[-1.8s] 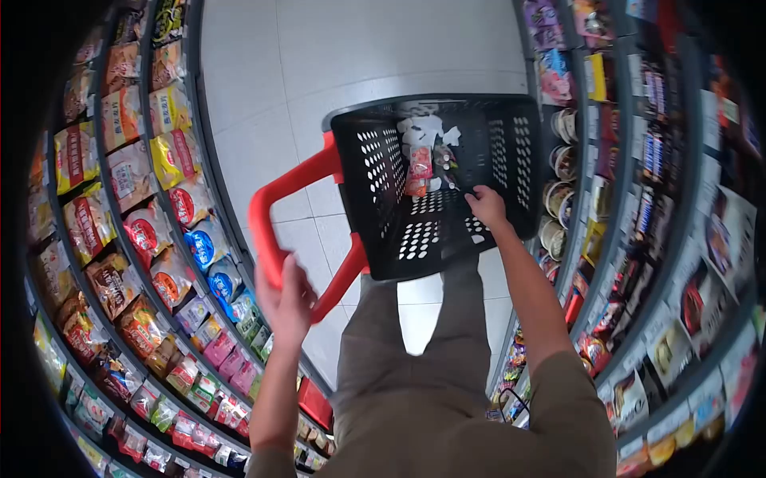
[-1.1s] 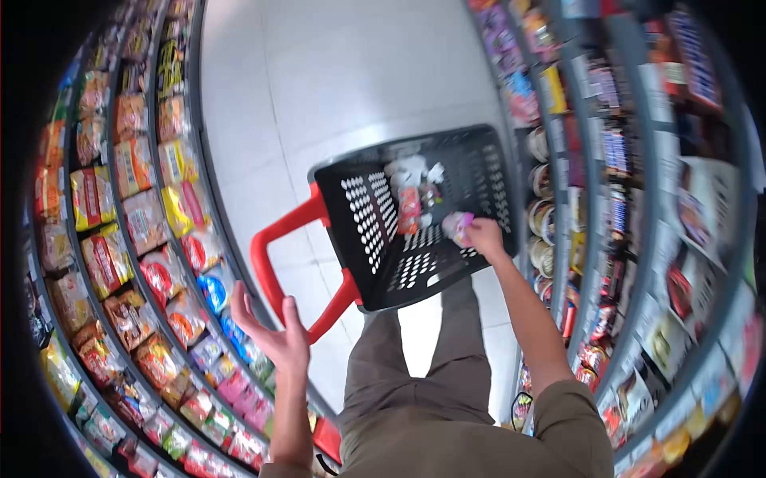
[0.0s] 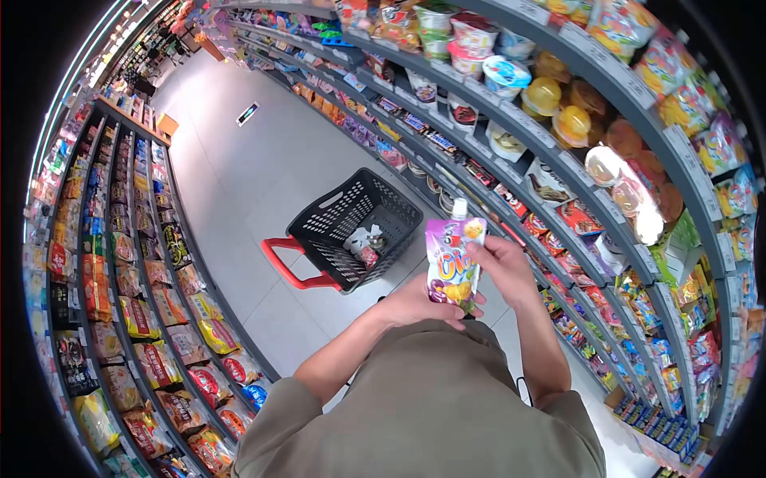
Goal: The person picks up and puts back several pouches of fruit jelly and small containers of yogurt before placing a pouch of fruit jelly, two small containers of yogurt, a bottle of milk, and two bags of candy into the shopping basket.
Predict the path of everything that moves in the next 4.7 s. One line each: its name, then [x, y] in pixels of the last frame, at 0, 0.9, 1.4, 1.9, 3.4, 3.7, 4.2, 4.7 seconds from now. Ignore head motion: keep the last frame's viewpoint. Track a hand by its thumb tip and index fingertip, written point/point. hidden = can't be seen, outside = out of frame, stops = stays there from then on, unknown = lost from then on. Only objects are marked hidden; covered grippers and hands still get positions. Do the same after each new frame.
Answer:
purple Cici jelly pouch: [454, 261] [620, 275] [617, 278] [601, 274] hidden hidden hidden hidden
left hand: [461, 315]/[478, 279] [585, 314]/[591, 295] [580, 303]/[580, 295] [573, 305]/[572, 292] [424, 312]/[422, 316] [358, 385]/[362, 390] [341, 279]/[348, 283] [378, 300]/[383, 303]
right hand: [468, 248]/[460, 246] [619, 255]/[597, 268] [605, 275]/[590, 278] [589, 278]/[581, 278] [535, 254]/[531, 245] [511, 319]/[512, 321] [424, 240]/[427, 241] [375, 244]/[375, 237]

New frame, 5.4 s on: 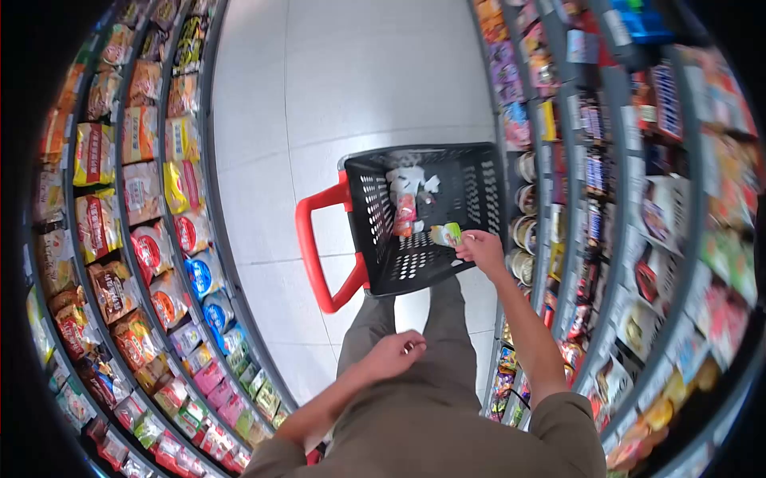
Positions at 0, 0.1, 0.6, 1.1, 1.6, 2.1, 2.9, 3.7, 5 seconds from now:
green Cici jelly pouch: [446, 234] [460, 251] [496, 397] [538, 444] [557, 461] [557, 452] outside hidden hidden
left hand: [423, 347]/[422, 344] [419, 345]/[419, 340] [490, 457]/[499, 438] outside outside outside outside/[554, 473] [536, 468]/[532, 463] [289, 279]/[273, 258]
right hand: [464, 235]/[461, 236] [492, 258]/[485, 256] [583, 440]/[549, 429] outside/[564, 472] outside outside outside unknown

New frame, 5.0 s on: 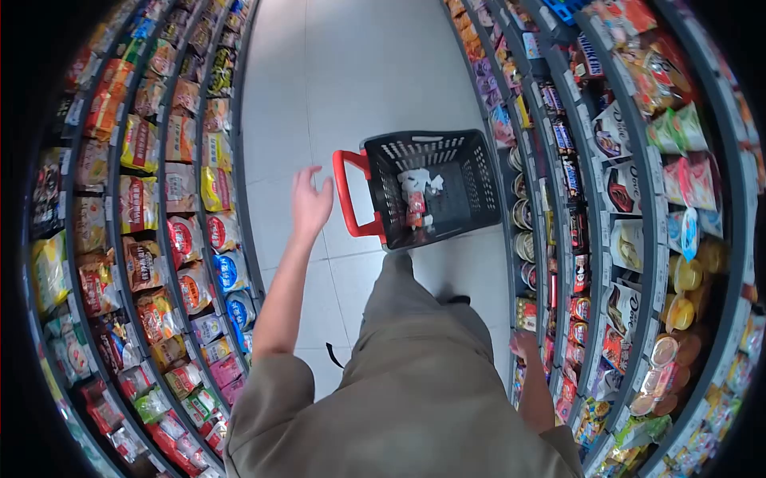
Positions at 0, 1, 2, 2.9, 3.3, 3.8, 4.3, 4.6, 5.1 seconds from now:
pink Cici jelly pouch: hidden [430, 184] [482, 188] [595, 388] [601, 394] [598, 386] [597, 374] [600, 366] [591, 354]
left hand: [328, 178]/[318, 166] [359, 181]/[352, 185] [463, 217]/[478, 163] [583, 421]/[591, 406] [590, 417]/[590, 404] [584, 404]/[584, 393] [585, 393]/[583, 383] [587, 372]/[581, 369] [580, 361]/[574, 358]
right hand: [513, 335]/[510, 337] [431, 191]/[435, 181] [503, 192]/[496, 195] [609, 378]/[599, 370] [617, 393]/[607, 381] [616, 393]/[605, 379] [608, 379]/[601, 365] [618, 376]/[608, 366] [613, 359]/[595, 361]

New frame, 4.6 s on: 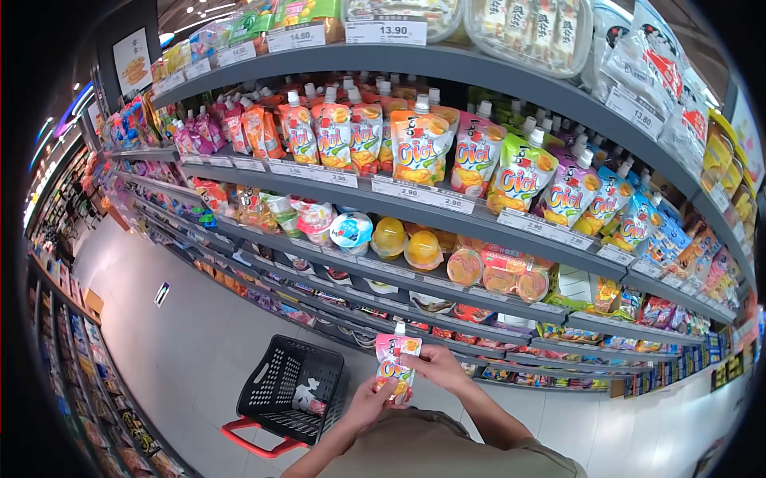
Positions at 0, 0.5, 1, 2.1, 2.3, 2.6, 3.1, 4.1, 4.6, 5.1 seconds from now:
black shopping basket with red handle: [292, 390] [292, 390] [292, 390] [292, 390] [292, 390] [292, 390] [292, 387] [260, 363] [253, 360] [246, 359]
pink Cici jelly pouch: [395, 367] [377, 373] [485, 167] hidden hidden hidden hidden hidden hidden hidden
left hand: [394, 380]/[402, 380] [376, 385]/[385, 384] [360, 384]/[372, 386] [346, 404]/[351, 403] [280, 439]/[274, 436] [243, 457]/[245, 461] [235, 424]/[242, 430] [201, 388]/[206, 395] [191, 379]/[197, 386] [183, 372]/[189, 379]
right hand: [403, 355]/[401, 358] [381, 358]/[390, 369] [505, 171]/[502, 172] [416, 319]/[416, 315] [420, 381]/[424, 378] [415, 395]/[417, 397] [428, 386]/[430, 390] [399, 382]/[400, 381] [327, 342]/[330, 346] [304, 362]/[309, 366]

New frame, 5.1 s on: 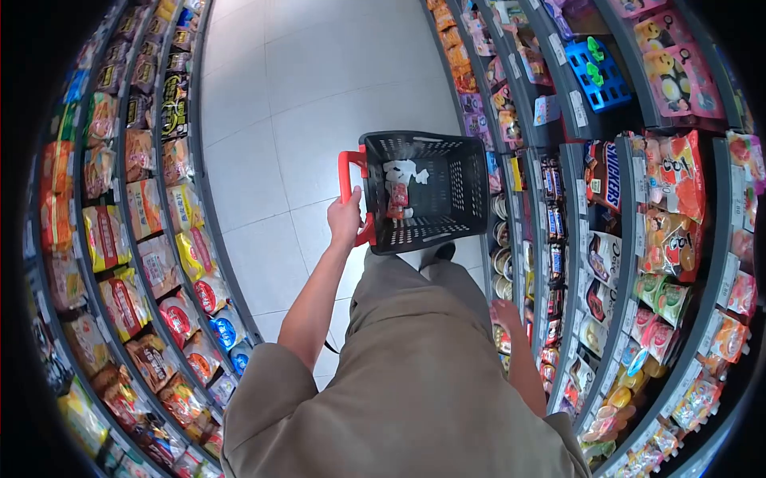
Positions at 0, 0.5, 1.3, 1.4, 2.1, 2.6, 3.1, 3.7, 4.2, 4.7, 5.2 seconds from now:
black shopping basket with red handle: [423, 191] [426, 180] [416, 176] [421, 178] [436, 179] stops
pink peach jelly pouch: [399, 195] [399, 195] [400, 196] [405, 200] [505, 236] [557, 323] [568, 333] [567, 317] [575, 313] [556, 309] [556, 306]
left hand: [358, 187]/[359, 204] [357, 196]/[359, 209] [366, 194]/[366, 209] [365, 196]/[364, 209] [475, 196]/[473, 170] [579, 357]/[580, 335] [595, 375]/[593, 359] [592, 354]/[591, 337] [595, 348]/[600, 329] [582, 348]/[586, 326] [580, 348]/[584, 327]
right hand: [492, 302]/[488, 303] [439, 209]/[436, 210] [406, 189]/[406, 194] [411, 190]/[413, 194] [539, 259]/[543, 259] [609, 366]/[605, 353] [606, 372]/[596, 366] [611, 355]/[598, 351] [612, 360]/[611, 348] [603, 344]/[588, 346] [606, 337]/[594, 334]

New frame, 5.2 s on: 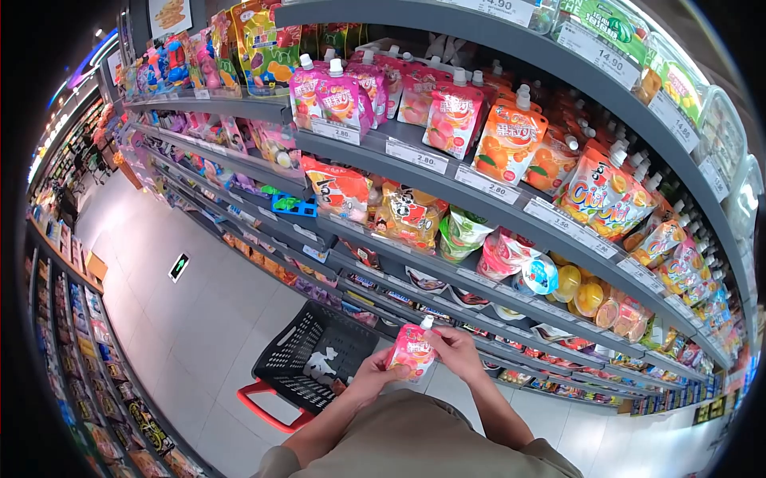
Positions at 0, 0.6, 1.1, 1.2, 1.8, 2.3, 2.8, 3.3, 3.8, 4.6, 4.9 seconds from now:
pink peach jelly pouch: [413, 351] [413, 350] [400, 337] [402, 322] [489, 113] [500, 126] [477, 104] [398, 92] [405, 103] [394, 109] [398, 108]
left hand: [409, 368]/[411, 349] [406, 366]/[412, 352] [391, 359]/[395, 341] [384, 357]/[391, 341] [361, 352]/[371, 353] [351, 354]/[360, 356] unknown
right hand: [429, 333]/[425, 342] [426, 335]/[423, 344] [414, 325]/[414, 334] [417, 311]/[416, 318] [524, 91]/[518, 99] [531, 102]/[529, 107] [500, 84]/[499, 86] [405, 68]/[420, 81] [418, 81]/[430, 82] [417, 88]/[430, 78] [418, 88]/[430, 85]

